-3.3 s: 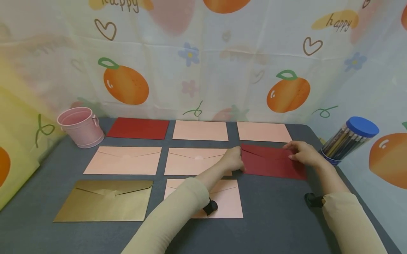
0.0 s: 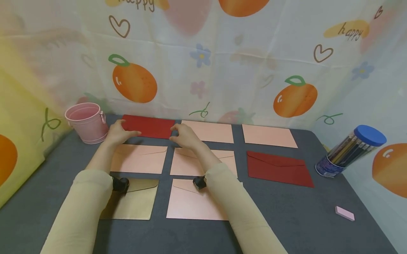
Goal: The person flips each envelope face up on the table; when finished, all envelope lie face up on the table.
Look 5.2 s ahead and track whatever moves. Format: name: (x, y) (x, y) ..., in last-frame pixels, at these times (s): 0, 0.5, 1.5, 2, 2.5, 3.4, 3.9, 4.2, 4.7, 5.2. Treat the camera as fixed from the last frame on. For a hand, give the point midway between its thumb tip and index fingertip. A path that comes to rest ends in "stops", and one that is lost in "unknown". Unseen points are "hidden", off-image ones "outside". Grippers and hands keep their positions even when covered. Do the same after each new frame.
red envelope: (146, 127) (146, 126) (146, 129) (147, 129) (148, 127) (148, 121) (153, 121) (152, 125) (148, 125) (145, 128)
left hand: (129, 126) (128, 128) (122, 136) (121, 134) (123, 127) (120, 111) (125, 118) (124, 124) (120, 126) (121, 133)
right hand: (167, 133) (159, 138) (163, 140) (163, 138) (166, 134) (173, 115) (178, 112) (178, 119) (173, 129) (170, 134)

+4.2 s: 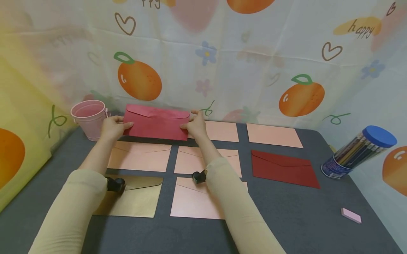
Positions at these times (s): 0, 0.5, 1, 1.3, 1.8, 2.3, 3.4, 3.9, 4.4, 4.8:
red envelope: (156, 123) (152, 124) (149, 126) stops
left hand: (128, 122) (125, 123) (126, 131) (124, 130) (127, 132) (137, 126) (184, 129) (185, 135) stops
right hand: (182, 118) (177, 128) (174, 132) (172, 134) (172, 133) (175, 127) (228, 125) (230, 134) stops

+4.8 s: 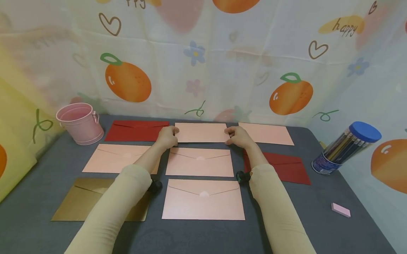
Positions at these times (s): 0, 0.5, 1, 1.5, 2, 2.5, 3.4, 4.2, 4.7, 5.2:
left hand: (174, 135) (173, 129) (175, 122) (173, 123) (172, 132) (172, 139) (174, 130) (183, 126) (213, 122) (242, 134)
right hand: (221, 136) (220, 135) (225, 123) (227, 118) (226, 125) (225, 129) (223, 132) (233, 126) (262, 126) (282, 134)

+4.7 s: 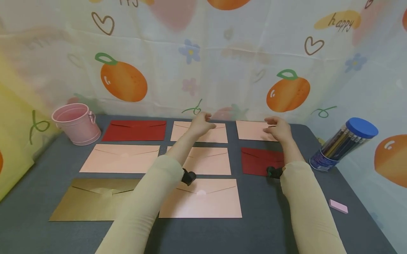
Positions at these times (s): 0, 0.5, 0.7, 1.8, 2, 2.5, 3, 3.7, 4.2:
left hand: (210, 121) (239, 133) (239, 135) (237, 136) (237, 135) (243, 130) (237, 123) (230, 133) (235, 136)
right hand: (259, 124) (279, 132) (280, 135) (279, 138) (279, 138) (283, 127) (287, 122) (281, 128) (283, 134)

